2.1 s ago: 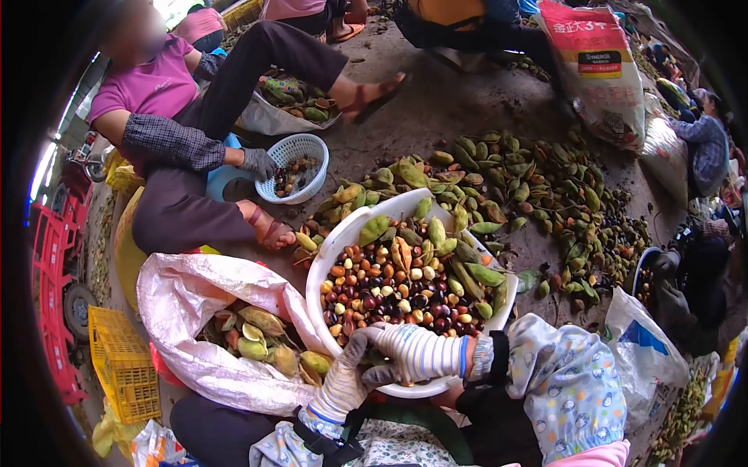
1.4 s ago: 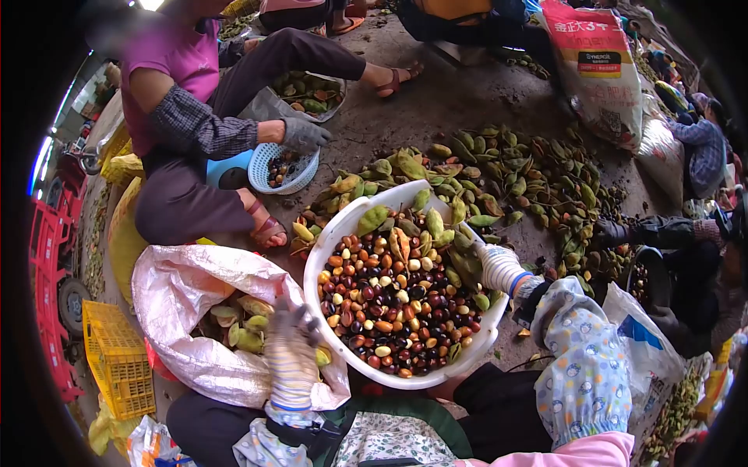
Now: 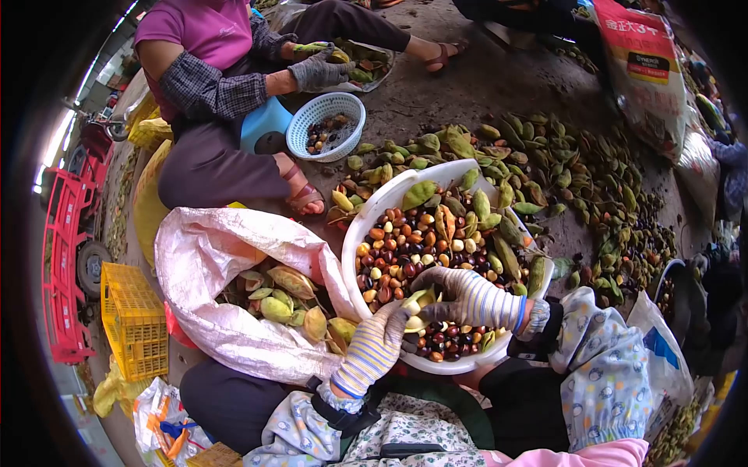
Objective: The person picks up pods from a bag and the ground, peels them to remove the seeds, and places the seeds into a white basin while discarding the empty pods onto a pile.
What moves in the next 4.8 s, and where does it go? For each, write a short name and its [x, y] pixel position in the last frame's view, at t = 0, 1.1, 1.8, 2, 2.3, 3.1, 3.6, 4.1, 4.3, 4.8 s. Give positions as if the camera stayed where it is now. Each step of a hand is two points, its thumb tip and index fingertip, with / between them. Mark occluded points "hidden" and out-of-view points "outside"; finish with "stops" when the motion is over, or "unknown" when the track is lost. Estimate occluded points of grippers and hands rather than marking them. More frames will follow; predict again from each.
yellow-green pointed pod: hidden hidden [436, 318] [424, 317] [253, 288] hidden hidden hidden hidden hidden
small green pod: hidden hidden [489, 342] [489, 342] [488, 344] [441, 337] [438, 325] [438, 326] [433, 329] [404, 317]
left hand: [402, 311]/[410, 309] [269, 301]/[286, 287] [433, 336]/[431, 311] [406, 331]/[421, 316] [240, 300]/[265, 283] [416, 337]/[426, 337] [445, 337]/[444, 329] [428, 342]/[429, 324] [419, 341]/[422, 317] [393, 324]/[396, 308]
right hand: [421, 318]/[415, 288] [526, 289]/[533, 281] [456, 324]/[447, 317] [508, 336]/[494, 323] [499, 338]/[486, 332] [430, 352]/[427, 334] [438, 309]/[430, 315] [431, 332]/[429, 317] [437, 338]/[433, 314] [447, 331]/[430, 306]

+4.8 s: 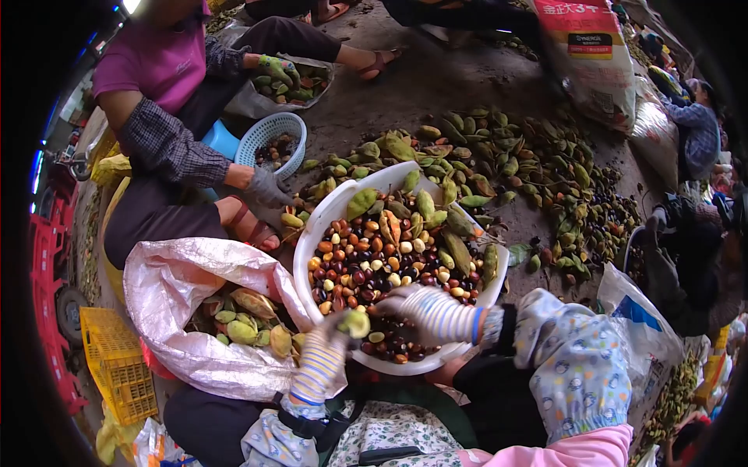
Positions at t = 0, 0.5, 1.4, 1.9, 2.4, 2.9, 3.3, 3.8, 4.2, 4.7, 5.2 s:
small green pod: [355, 323] [225, 302] [225, 302] [225, 302] [225, 302] [225, 302] hidden hidden hidden hidden hidden
long olive-brown pod: [457, 252] [451, 249] [377, 321] [383, 328] [387, 336] [265, 304] [222, 306] stops
plump light green pod: hidden hidden hidden hidden hidden [381, 344] [381, 346] [372, 309] [368, 313] [370, 305] [362, 314]
left hand: [349, 331]/[350, 316] [279, 310]/[286, 294] [354, 325]/[372, 333] [376, 333]/[379, 328] [395, 344]/[373, 320] [255, 317]/[272, 303] [202, 322]/[210, 312] [377, 340]/[369, 311] [361, 339]/[387, 336] [369, 336]/[386, 337] [344, 320]/[370, 325]
right hand: [402, 332]/[380, 309] [454, 273]/[454, 239] [387, 327]/[377, 302] [379, 348]/[379, 313] [397, 338]/[374, 311] [362, 248]/[361, 237] [387, 345]/[387, 320] [364, 326]/[368, 305] [363, 332]/[362, 321] [355, 314]/[358, 307] [365, 338]/[362, 303]

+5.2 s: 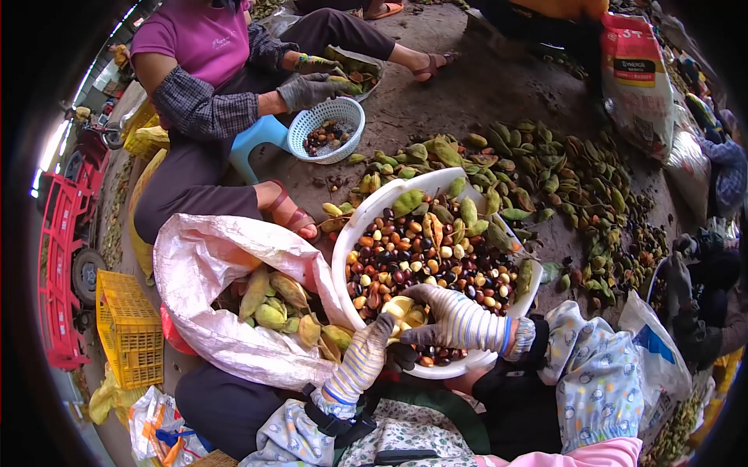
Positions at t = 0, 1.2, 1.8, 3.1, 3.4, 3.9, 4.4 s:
plump light green pod: [403, 313] [405, 320] [372, 312] [266, 316] stops
cluster of gray-green pods on a stem: [499, 237] [499, 237] [498, 231] [435, 306] [419, 336] [404, 335] [399, 365]
left hand: [384, 317]/[407, 325] [404, 340]/[408, 319] [367, 328]/[375, 308] [330, 316]/[344, 298] [422, 355]/[428, 336] [424, 355]/[419, 341] [399, 333]/[421, 330]
right hand: [404, 337]/[403, 302] [412, 340]/[407, 301] [494, 252]/[502, 215] [444, 301]/[420, 290] [426, 337]/[402, 319] [392, 339]/[402, 318] [416, 348]/[409, 322]

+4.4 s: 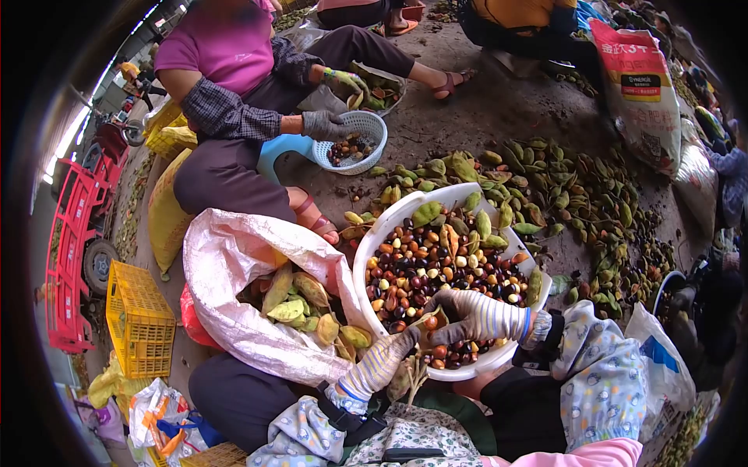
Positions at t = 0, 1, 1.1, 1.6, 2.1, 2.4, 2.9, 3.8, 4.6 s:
cluster of gray-green pods on a stem: [415, 356] [418, 349] [419, 350] [421, 362] [417, 369] [426, 367] [438, 368] [425, 365] [428, 367]
left hand: [417, 326]/[436, 328] [425, 340]/[430, 346] [426, 343]/[429, 351] [432, 342]/[432, 356] [427, 344]/[430, 356] [425, 350]/[426, 359] [425, 349]/[433, 361] [415, 338]/[427, 351] [430, 355]/[442, 357]
right hand: [431, 342]/[425, 319] [439, 334]/[420, 309] [439, 344]/[419, 309] [438, 349]/[420, 325] [436, 347]/[418, 321] [444, 361]/[415, 334] [453, 380]/[419, 337] [437, 359]/[415, 319] [438, 374]/[416, 343]

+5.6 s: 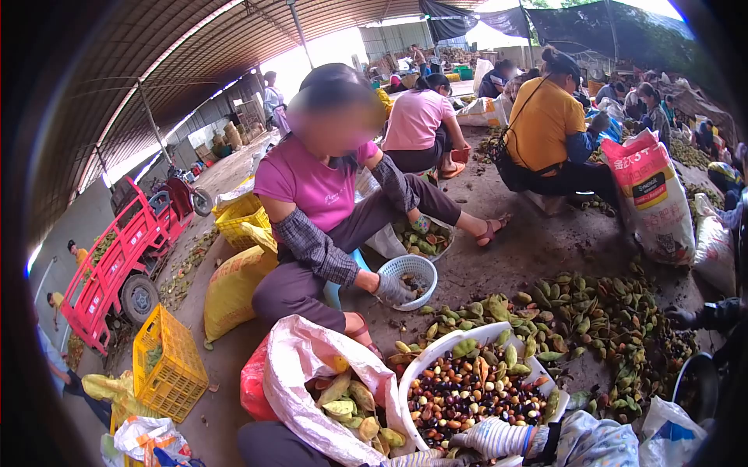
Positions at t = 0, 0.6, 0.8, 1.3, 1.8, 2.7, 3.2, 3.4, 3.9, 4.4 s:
cluster of gray-green pods on a stem: [451, 454] [451, 448] [443, 431] [404, 425] [409, 422] [414, 424] [409, 423] [409, 419] [445, 443] [407, 409]
left hand: [459, 463]/[464, 465] [462, 461]/[467, 458] [456, 439]/[455, 443] [418, 412]/[420, 414] [422, 415]/[423, 417] [438, 420]/[441, 416] [427, 421]/[428, 421] [429, 419]/[427, 415] [454, 443]/[449, 431] [415, 410]/[420, 394]
right hand: [475, 454]/[459, 445] [456, 453]/[446, 437] [462, 423]/[456, 416] outside/[427, 457] [444, 429]/[442, 409] [459, 404]/[463, 397] [444, 425]/[436, 420] [444, 434]/[444, 411] [456, 443]/[454, 423] [477, 427]/[475, 412]

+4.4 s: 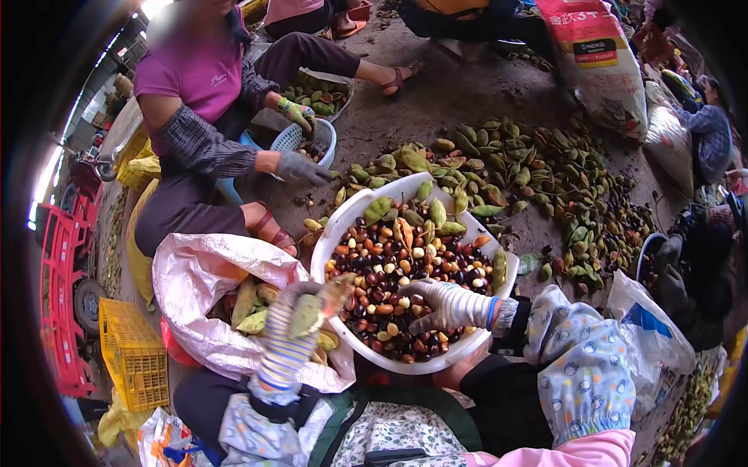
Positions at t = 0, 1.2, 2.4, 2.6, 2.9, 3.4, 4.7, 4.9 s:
oblong green pod: [499, 267] [480, 263] [418, 299] [414, 309] [435, 320] [269, 320] [268, 326] [268, 326]
small orange-brown pod: [480, 242] [480, 242] [480, 242] [480, 242] [480, 242] [483, 241] [406, 281] [407, 293]
left hand: [321, 311]/[319, 289] [405, 333]/[399, 301] [420, 306]/[424, 297] [425, 313]/[423, 298] [440, 325]/[431, 305] [266, 336]/[268, 307] [403, 297]/[400, 267] [410, 308]/[416, 275]
right hand: [411, 316]/[403, 294] [477, 277]/[483, 258] [418, 328]/[418, 288] [425, 327]/[416, 288] [439, 311]/[428, 294] [466, 260]/[466, 251] [407, 277]/[403, 268] [407, 298]/[406, 290]

